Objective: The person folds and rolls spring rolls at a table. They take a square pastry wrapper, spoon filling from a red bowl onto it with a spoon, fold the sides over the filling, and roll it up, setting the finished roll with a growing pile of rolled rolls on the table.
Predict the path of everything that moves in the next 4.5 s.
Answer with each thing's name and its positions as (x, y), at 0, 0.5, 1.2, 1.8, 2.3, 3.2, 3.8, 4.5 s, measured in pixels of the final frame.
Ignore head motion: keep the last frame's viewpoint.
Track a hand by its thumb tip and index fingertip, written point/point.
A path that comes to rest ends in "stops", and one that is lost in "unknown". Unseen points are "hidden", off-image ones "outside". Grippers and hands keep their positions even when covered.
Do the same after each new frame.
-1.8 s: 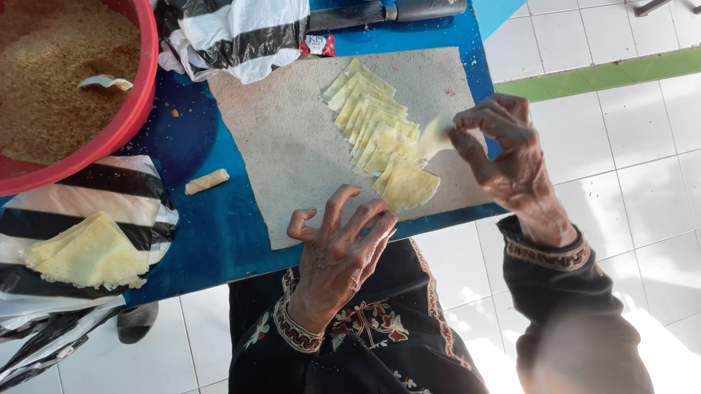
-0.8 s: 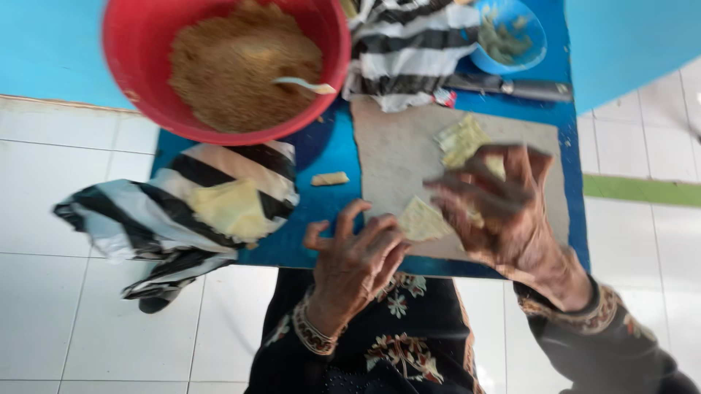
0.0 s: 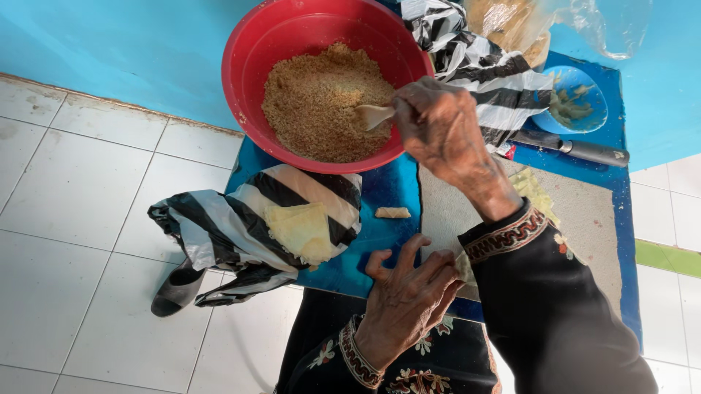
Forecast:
white plastic spoon: (379, 114) (456, 168) (501, 273) (501, 273) (503, 274) (379, 154) stops
left hand: (458, 288)/(455, 275) (457, 285)/(454, 279) (462, 289)/(459, 283) (463, 289)/(457, 274) (463, 287)/(453, 267) (464, 284)/(456, 270) (461, 279)/(454, 273) (473, 284)/(471, 276)
right hand: (402, 105)/(394, 105) (502, 159)/(492, 160) (535, 282)/(536, 274) (543, 282)/(546, 276) (546, 285)/(547, 279) (419, 178)/(414, 139) (508, 285)/(515, 278) (501, 294)/(499, 282)

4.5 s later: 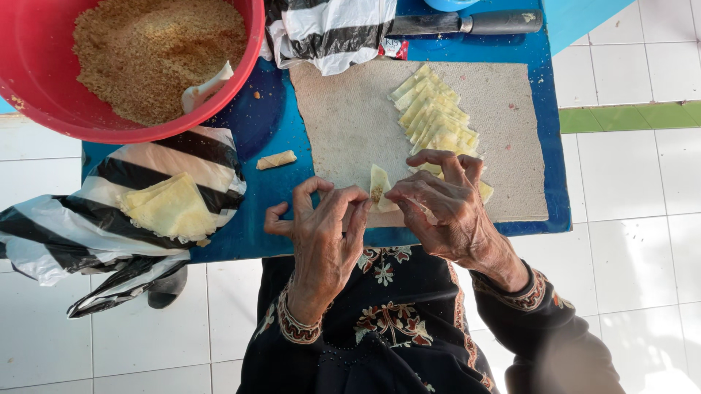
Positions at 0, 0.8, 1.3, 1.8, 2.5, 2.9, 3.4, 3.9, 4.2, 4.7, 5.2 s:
pale yellow pastry wrapper: (380, 190) (379, 184) (378, 181) (374, 178) (375, 175) (373, 179) (374, 174) stops
left hand: (370, 204)/(365, 197) (375, 212)/(374, 199) (371, 204)/(370, 194) (370, 196)/(372, 186) (368, 194)/(369, 181) (369, 191)/(371, 178) (366, 193)/(367, 175) (367, 193)/(369, 176) (370, 195)/(366, 180) (370, 190)/(367, 180) (372, 183)/(366, 171)
right hand: (402, 207)/(393, 196) (385, 216)/(386, 192) (394, 213)/(383, 189) (387, 198)/(382, 187) (386, 195)/(380, 178) (380, 188)/(381, 174) (386, 190)/(380, 177) (380, 190)/(380, 173) (378, 187)/(377, 170) (382, 190)/(383, 174) (385, 187)/(381, 170)

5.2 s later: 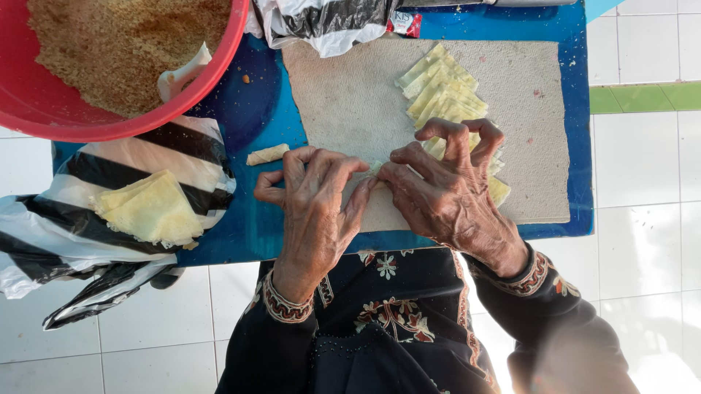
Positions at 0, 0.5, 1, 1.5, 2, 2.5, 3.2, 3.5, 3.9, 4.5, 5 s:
pale yellow pastry wrapper: (373, 172) (379, 170) (378, 172) (374, 162) (384, 142) (365, 190) (272, 180) stops
pale yellow pastry wrapper: (498, 192) (498, 192) (498, 192) (498, 192) (498, 192) (484, 190) (468, 189) (462, 191) (454, 193) (476, 167) (494, 117)
left hand: (374, 185)/(368, 171) (368, 191)/(370, 175) (364, 186)/(371, 162) (348, 185)/(361, 142) (346, 187)/(363, 141) (345, 202)/(347, 184) (435, 220)/(464, 186) (434, 218)/(458, 177) (423, 222)/(453, 172) (436, 222)/(457, 188) (437, 221)/(456, 199)
right hand: (389, 187)/(385, 170) (387, 191)/(386, 173) (390, 185)/(388, 168) (386, 185)/(385, 150) (389, 160)/(383, 122) (394, 216)/(400, 183) (479, 210)/(488, 199) (478, 212)/(485, 198) (459, 219)/(468, 196) (497, 171)/(506, 164) (517, 113)/(520, 113)

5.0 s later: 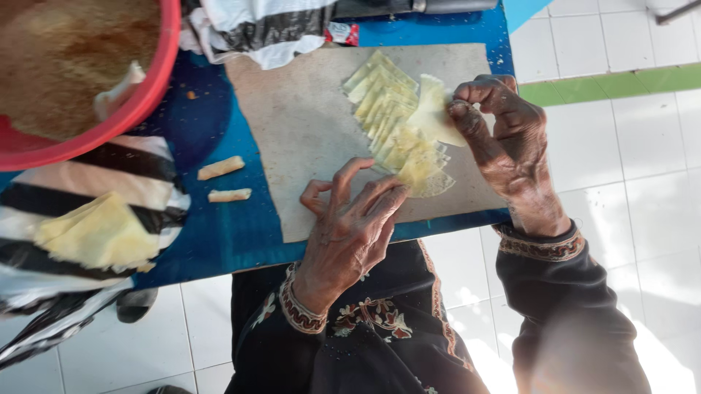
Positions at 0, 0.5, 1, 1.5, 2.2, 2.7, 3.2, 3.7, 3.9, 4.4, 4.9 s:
white plastic spoon: (118, 91) (118, 91) (118, 91) (90, 46) (139, 20) (137, 28) (331, 118) (376, 182) (375, 184) (374, 188) (370, 180)
pale yellow pastry wrapper: (435, 113) (337, 192) (349, 192) stops
left hand: (393, 214)/(406, 192) (302, 224)/(307, 213) (321, 227)/(315, 223) (320, 229)/(311, 214) (321, 228)/(315, 214) (323, 226)/(315, 215) (322, 231)/(311, 218) (326, 229)/(313, 208) stops
right hand: (451, 107)/(454, 107) (341, 229)/(338, 212) (211, 77)/(172, 46) (100, 22)/outside outside outside/(155, 0) (374, 91)/(365, 98) (414, 170)/(412, 166) (411, 180)/(410, 175) (412, 197)/(409, 189) (412, 177)/(408, 175)

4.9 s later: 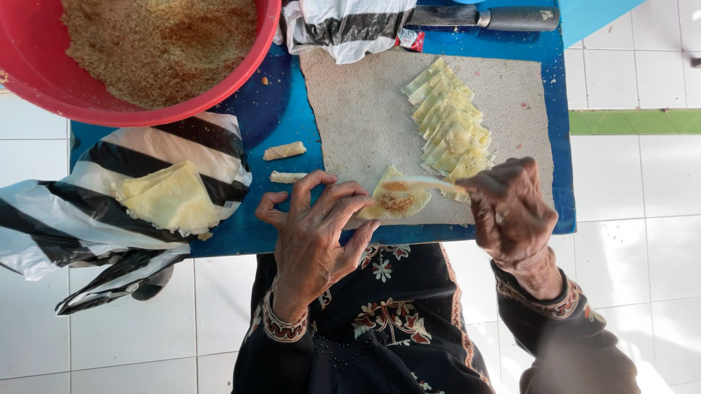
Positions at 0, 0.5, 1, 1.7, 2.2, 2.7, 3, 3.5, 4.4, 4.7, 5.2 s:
white plastic spoon: (419, 183) (240, 43) (214, 67) stops
pale yellow pastry wrapper: (395, 197) (395, 197) (394, 197) (390, 198) (386, 194) (387, 193) (387, 190) (385, 184) stops
left hand: (377, 226)/(367, 203) (362, 218)/(362, 204) (364, 218)/(359, 209) (372, 216)/(372, 209) (387, 214)/(390, 203) (386, 226)/(388, 209) (386, 216)/(384, 207) (387, 210)/(387, 197) (379, 207)/(385, 191) (380, 206)/(386, 195) (378, 203)/(380, 185)
right hand: (465, 183)/(462, 181) (289, 64)/(282, 64) (430, 192)/(431, 183) (421, 208)/(422, 192) (400, 218)/(408, 199) (409, 219)/(402, 198) (398, 237)/(399, 200) (402, 205)/(396, 189) (397, 204)/(394, 187) (397, 201)/(394, 188) (401, 196)/(397, 178)

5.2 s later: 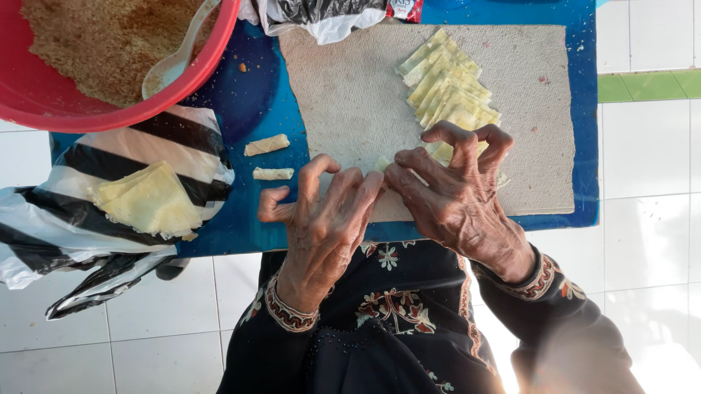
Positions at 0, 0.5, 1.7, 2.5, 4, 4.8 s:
pale yellow pastry wrapper: (382, 171) (382, 170) (376, 139) (289, 173) (246, 168) (246, 168)
pale yellow pastry wrapper: hidden hidden hidden (467, 172) (526, 116) (366, 185)
left hand: (372, 195)/(373, 177) (367, 188)/(373, 173) (330, 187)/(337, 133) (280, 192)/(273, 171) (436, 182)/(455, 143) (361, 204)/(351, 171)
right hand: (397, 187)/(391, 168) (397, 180)/(389, 160) (369, 166)/(376, 101) (467, 197)/(482, 179) (543, 120)/(539, 112) (394, 216)/(390, 200)

